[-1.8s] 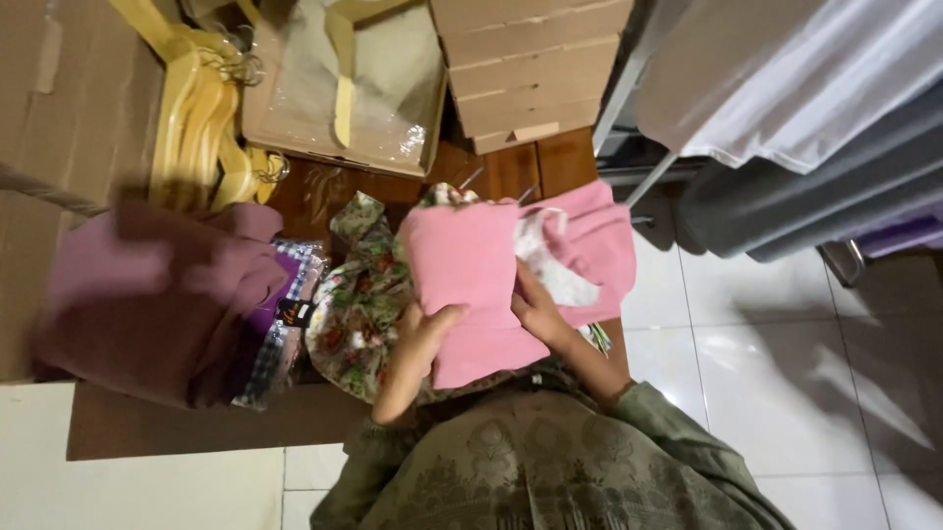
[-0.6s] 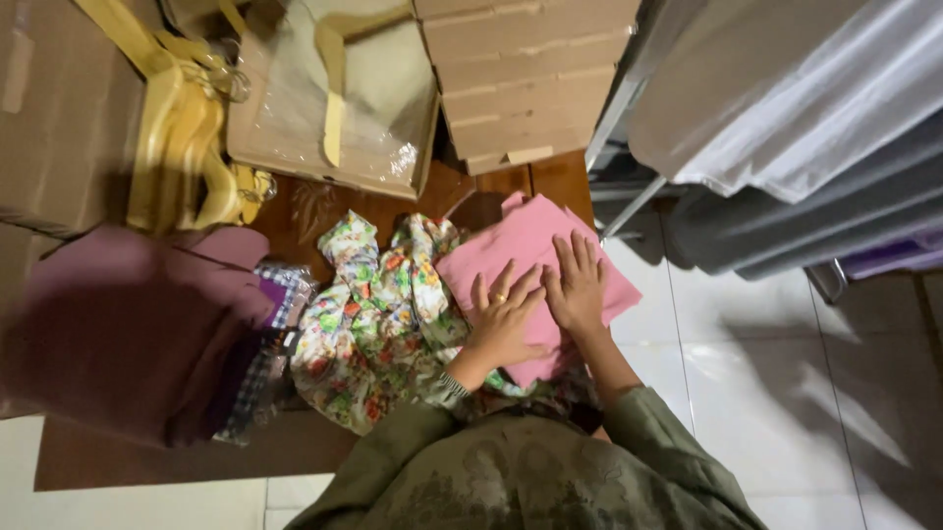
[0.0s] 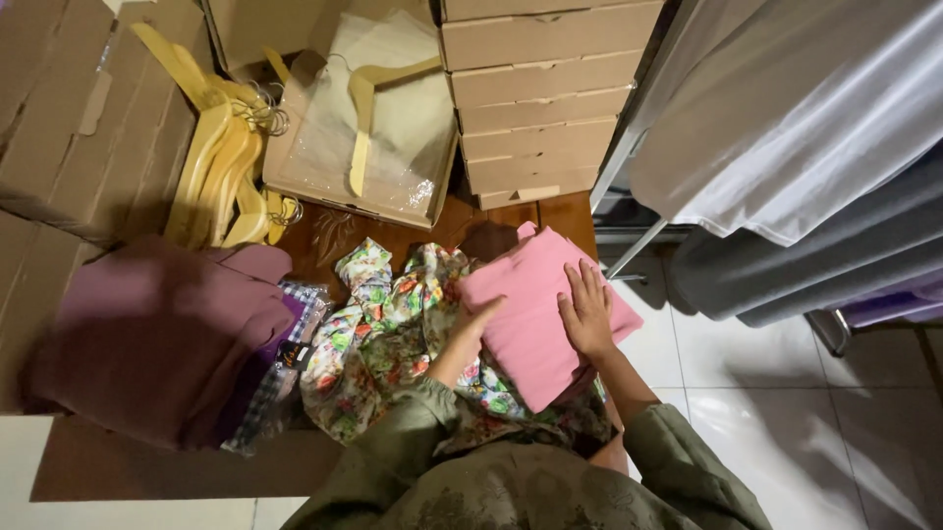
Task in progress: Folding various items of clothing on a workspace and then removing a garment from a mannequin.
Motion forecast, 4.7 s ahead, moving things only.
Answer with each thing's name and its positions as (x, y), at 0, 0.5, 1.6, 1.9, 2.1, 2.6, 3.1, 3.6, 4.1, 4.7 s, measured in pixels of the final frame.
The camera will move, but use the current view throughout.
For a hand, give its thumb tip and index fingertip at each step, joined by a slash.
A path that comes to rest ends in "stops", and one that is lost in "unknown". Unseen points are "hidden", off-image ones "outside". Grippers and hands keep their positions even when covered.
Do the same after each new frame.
folded pink garment: (545, 314) (575, 293) (524, 245) (519, 238) (518, 249) (488, 281) stops
floral print dress: (390, 342) (390, 342) (413, 349) (416, 351) (413, 357) (413, 357) (413, 357) (416, 360) (423, 350) (445, 353)
left hand: (503, 302)/(485, 289) (552, 321)/(542, 302) (479, 379)/(467, 365) (478, 381)/(465, 359) (474, 375)/(465, 353) (462, 367)/(457, 343) (430, 399)/(425, 373) (428, 399)/(424, 374) (433, 390)/(429, 365) (444, 387)/(440, 364)
right hand: (560, 296)/(569, 265) (572, 349)/(604, 306) (548, 309)/(522, 289) (546, 294)/(520, 271) (535, 292)/(519, 266) (522, 369)/(524, 344) (522, 368)/(523, 350) (525, 360)/(521, 350) (616, 352)/(605, 338) (536, 430)/(553, 393)

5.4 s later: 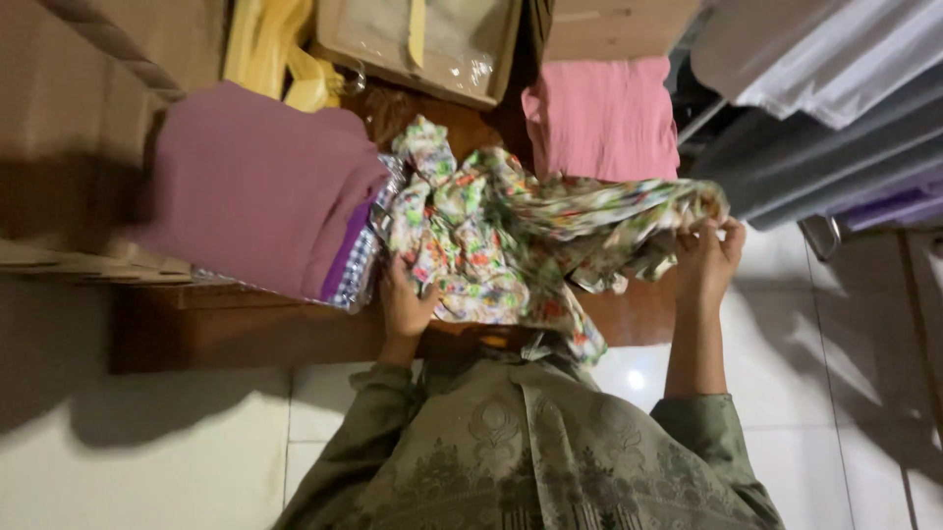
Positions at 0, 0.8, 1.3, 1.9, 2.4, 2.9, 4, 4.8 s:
floral print dress: (508, 236) (537, 262) (562, 264) (569, 280) (545, 262) (518, 264) (812, 245) (631, 222)
left hand: (436, 286)/(397, 255) (500, 271)/(480, 200) (543, 288)/(534, 225) (580, 253)/(568, 229) (539, 282)/(533, 264) (520, 303)/(513, 299) (676, 264)/(689, 253) (590, 137)/(606, 131)
right hand: (696, 222)/(704, 218) (567, 294)/(578, 262) (652, 264)/(630, 240) (680, 253)/(653, 225) (660, 224)/(644, 183) (579, 247)/(583, 201) (856, 238)/(899, 216) (690, 264)/(694, 249)

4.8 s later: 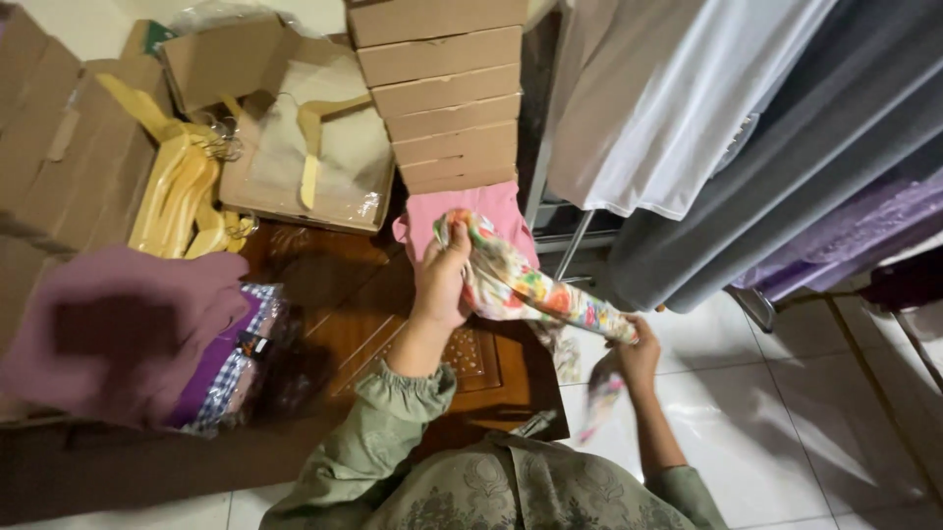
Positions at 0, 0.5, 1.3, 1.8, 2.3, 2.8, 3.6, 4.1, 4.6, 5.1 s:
floral print dress: (523, 290) (491, 353) (482, 302) (339, 321) (422, 318) (453, 315) (433, 310) (454, 308) (457, 308) (454, 299)
left hand: (464, 225)/(480, 221) (458, 345)/(487, 310) (373, 381)/(393, 339) (215, 372)/(193, 354) (350, 394)/(347, 375) (457, 395)/(458, 386) (413, 405)/(413, 402) (443, 361)/(440, 363) (433, 345)/(433, 352) (484, 373)/(465, 329)
right hand: (616, 331)/(618, 317) (506, 303)/(494, 278) (616, 167)/(623, 141) (280, 190)/(277, 172) (509, 390)/(516, 349) (529, 374)/(531, 352) (539, 306)/(542, 310) (547, 303)/(552, 308) (526, 350)/(521, 359) (508, 353)/(499, 356)

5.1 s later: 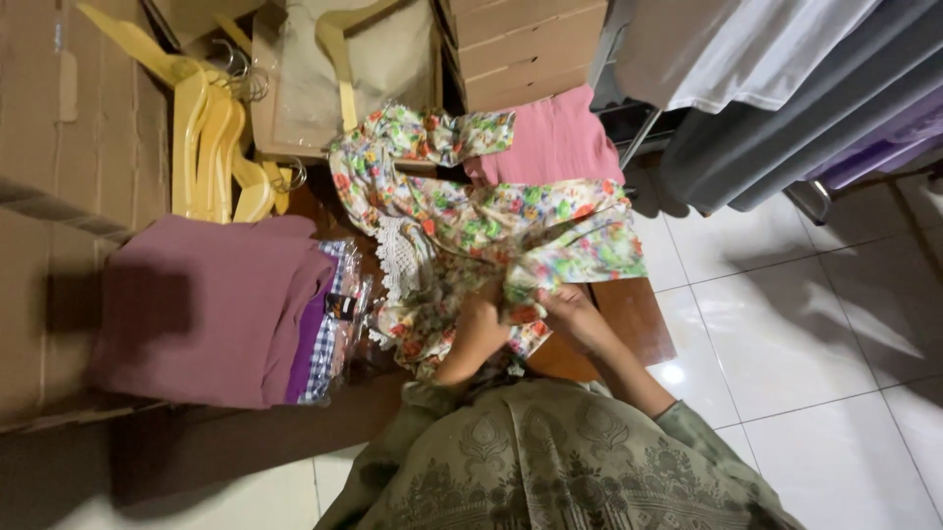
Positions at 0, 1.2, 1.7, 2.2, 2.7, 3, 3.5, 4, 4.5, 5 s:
floral print dress: (483, 238) (573, 199) (528, 294) (508, 296) (501, 280) (496, 278) (498, 274) (503, 279) (507, 273) (489, 257)
left hand: (522, 315)/(499, 271) (272, 275)/(282, 278) (420, 295)/(416, 286) (432, 327)/(423, 305) (451, 393)/(396, 360) (437, 370)/(416, 346) (382, 316)/(387, 313) (402, 283)/(392, 258) (434, 319)/(424, 292) (449, 341)/(432, 317)
right hand: (547, 292)/(537, 295) (879, 206)/(930, 158) (729, 265)/(732, 257) (604, 288)/(617, 258) (503, 336)/(494, 311) (509, 340)/(495, 328) (552, 320)/(554, 311) (511, 342)/(513, 329) (448, 324)/(437, 302) (493, 239)/(489, 243)

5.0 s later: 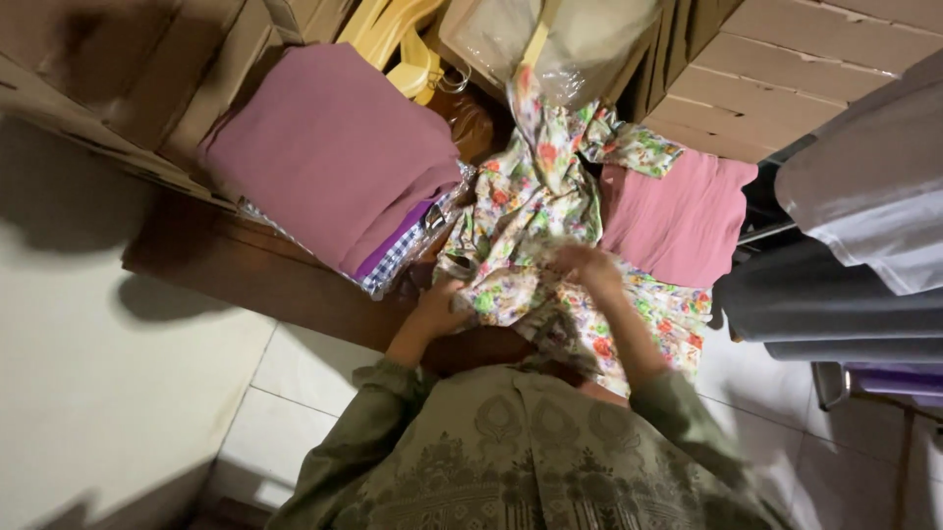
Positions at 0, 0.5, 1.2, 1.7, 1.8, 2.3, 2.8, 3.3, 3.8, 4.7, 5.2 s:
floral print dress: (553, 262) (561, 267) (551, 272) (546, 260) (539, 261) (535, 259) (534, 254) (557, 289) (569, 302) (551, 282) (539, 282)
left hand: (473, 312)/(468, 282) (453, 255)/(446, 244) (417, 301)/(429, 278) (452, 311)/(449, 291) (466, 322)/(471, 296) (462, 315)/(456, 287) (470, 321)/(463, 287) (468, 329)/(459, 315) (456, 312)/(456, 304) (466, 299)/(435, 262) (465, 304)/(425, 267)
right hand: (568, 250)/(558, 251) (566, 348)/(572, 328) (553, 342)/(550, 313) (546, 307)/(543, 300) (550, 248)/(555, 246) (527, 191)/(538, 175) (526, 184)/(532, 170) (722, 328)/(696, 301) (755, 353)/(718, 317) (764, 335)/(774, 333) (671, 321)/(687, 335)

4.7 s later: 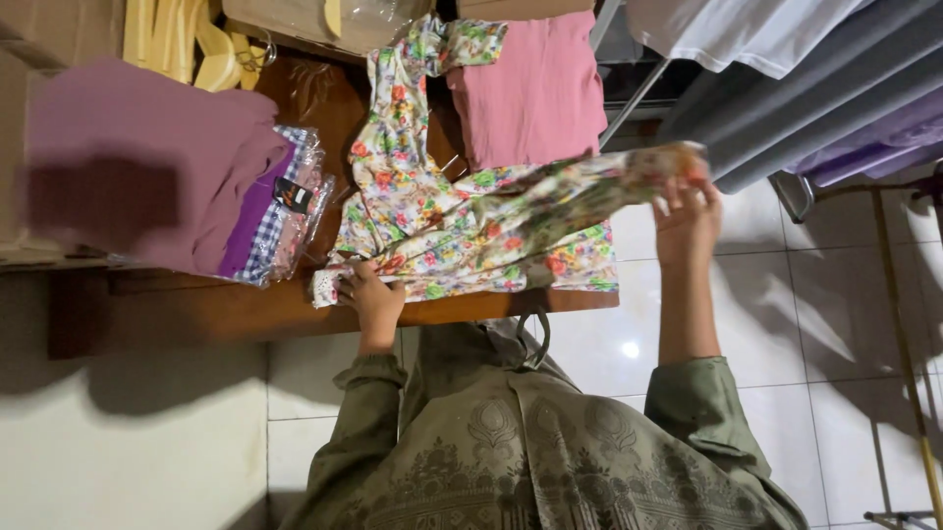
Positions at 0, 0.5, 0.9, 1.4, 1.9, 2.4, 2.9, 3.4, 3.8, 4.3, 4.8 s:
floral print dress: (464, 228) (464, 228) (472, 236) (465, 243) (461, 248) (455, 254) (465, 260) (471, 249) (483, 245) (499, 246) (479, 269)
left hand: (399, 279)/(350, 259) (401, 284)/(345, 267) (404, 289)/(347, 274) (409, 286)/(352, 271) (392, 302)/(340, 282) (416, 249)/(410, 219) (404, 216)/(403, 222) (471, 257)/(466, 195) (476, 220)/(488, 200) (457, 214)/(489, 199) (444, 276)/(466, 257)
right hand: (685, 186)/(695, 180) (611, 206)/(633, 211) (644, 176)/(654, 174) (597, 254)/(600, 238) (476, 229)/(472, 218) (473, 244)/(470, 224) (553, 215)/(553, 197) (540, 213)/(541, 191) (552, 237)/(548, 207) (648, 218)/(653, 218) (635, 281)/(634, 276)

